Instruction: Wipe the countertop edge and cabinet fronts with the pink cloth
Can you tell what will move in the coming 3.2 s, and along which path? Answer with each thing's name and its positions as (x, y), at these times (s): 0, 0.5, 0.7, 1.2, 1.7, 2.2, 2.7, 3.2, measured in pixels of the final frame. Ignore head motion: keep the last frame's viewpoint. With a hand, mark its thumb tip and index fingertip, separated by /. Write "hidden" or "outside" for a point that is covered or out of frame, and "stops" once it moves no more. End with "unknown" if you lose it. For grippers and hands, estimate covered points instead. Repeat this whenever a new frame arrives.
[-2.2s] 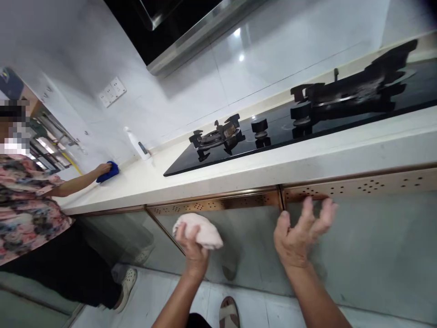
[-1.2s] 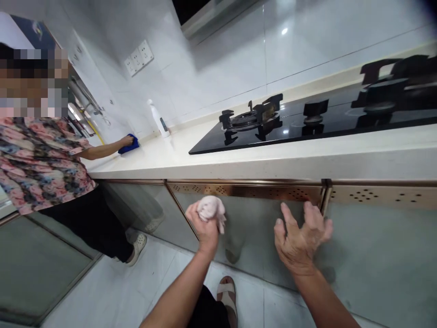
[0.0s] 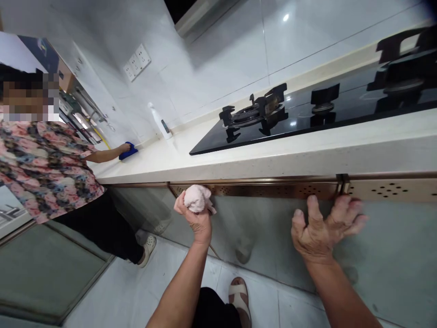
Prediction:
pink cloth: (195, 199) (231, 233) (241, 243) (197, 224) (235, 240) (236, 215) (276, 246) (271, 245)
left hand: (202, 200)/(184, 193) (241, 238)/(226, 228) (244, 243)/(230, 235) (200, 223)/(192, 224) (232, 233)/(225, 228) (244, 222)/(233, 209) (266, 235)/(261, 222) (254, 232)/(258, 224)
right hand: (292, 213)/(307, 198) (296, 213)/(312, 198) (297, 213)/(312, 198) (295, 212)/(306, 195) (294, 212)/(306, 196) (296, 213)/(308, 195) (304, 222)/(304, 203) (272, 249)/(288, 230)

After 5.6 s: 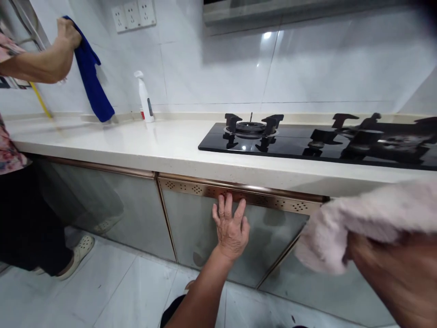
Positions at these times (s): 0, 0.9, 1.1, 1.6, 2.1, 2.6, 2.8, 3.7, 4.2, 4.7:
pink cloth: hidden (301, 174) (238, 155) (289, 169) (408, 191) (291, 167) (299, 178) outside (316, 184) (402, 192)
left hand: (241, 220)/(244, 202) (212, 163)/(213, 158) (204, 165)/(203, 151) (206, 163)/(203, 150) (211, 160)/(213, 158) (258, 157)/(257, 161) (273, 157)/(269, 159) (270, 155)/(264, 157) (266, 153)/(260, 160) (273, 155)/(266, 156)

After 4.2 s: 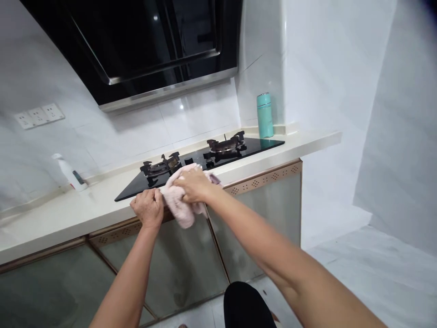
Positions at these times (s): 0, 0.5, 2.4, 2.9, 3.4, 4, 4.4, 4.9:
pink cloth: (186, 196) (218, 183) hidden (224, 183) (227, 172) (235, 183) (221, 185) (222, 183)
left hand: (154, 191)/(158, 194) (156, 191)/(159, 192) (206, 181)/(203, 181) (214, 183)/(201, 176) (216, 195)/(198, 169) (216, 193)/(200, 172) (215, 189)/(192, 164) (223, 188)/(219, 167)
right hand: (183, 198)/(174, 184) (220, 181)/(209, 172) unknown

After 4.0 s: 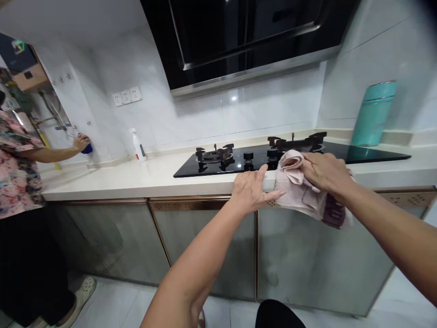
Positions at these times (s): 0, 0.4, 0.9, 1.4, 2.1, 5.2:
pink cloth: (307, 190) (289, 187) (292, 185) (260, 186) (276, 187) (254, 195)
left hand: (286, 194)/(265, 166) (283, 189)/(259, 156) (293, 190)/(295, 165) (259, 191)/(253, 172) (282, 191)/(276, 171) (257, 197)/(254, 163)
right hand: (300, 159)/(296, 160) (270, 163)/(262, 164) (309, 161)/(299, 165) (312, 171)/(303, 169) (306, 172)/(300, 173) (252, 180)/(249, 171)

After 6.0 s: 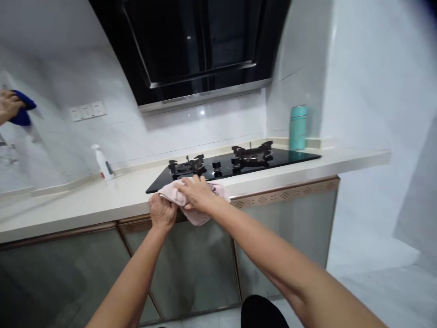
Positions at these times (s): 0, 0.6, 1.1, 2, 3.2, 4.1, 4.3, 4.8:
pink cloth: (193, 201) (256, 182) hidden hidden (245, 191) (194, 204) (201, 201) (200, 203)
left hand: (175, 198)/(170, 193) (176, 196)/(171, 191) (178, 195)/(171, 191) (178, 196)/(172, 192) (181, 200)/(174, 195) (182, 201)/(172, 195) (181, 201)/(172, 195) (212, 203)/(208, 185)
right hand: (187, 207)/(178, 187) (264, 190)/(257, 170) unknown

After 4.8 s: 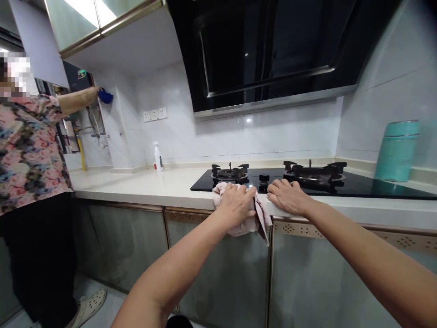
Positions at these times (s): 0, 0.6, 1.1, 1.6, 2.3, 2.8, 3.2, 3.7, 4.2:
pink cloth: (242, 210) (207, 206) (202, 205) (237, 208) (189, 209) (237, 207) (185, 205) (240, 208) (261, 218)
left hand: (256, 214)/(254, 194) (208, 205)/(207, 191) (212, 204)/(213, 195) (239, 213)/(241, 194) (194, 207)/(196, 194) (234, 216)/(242, 196) (183, 210)/(190, 190) (246, 214)/(249, 195) (260, 218)/(259, 188)
right hand: (268, 193)/(270, 196) (267, 195)/(271, 198) (262, 204)/(269, 196) (266, 205)/(271, 196) (264, 205)/(270, 196) (266, 205)/(271, 196) (264, 204)/(269, 195) (267, 188)/(270, 196) (266, 192)/(267, 188)

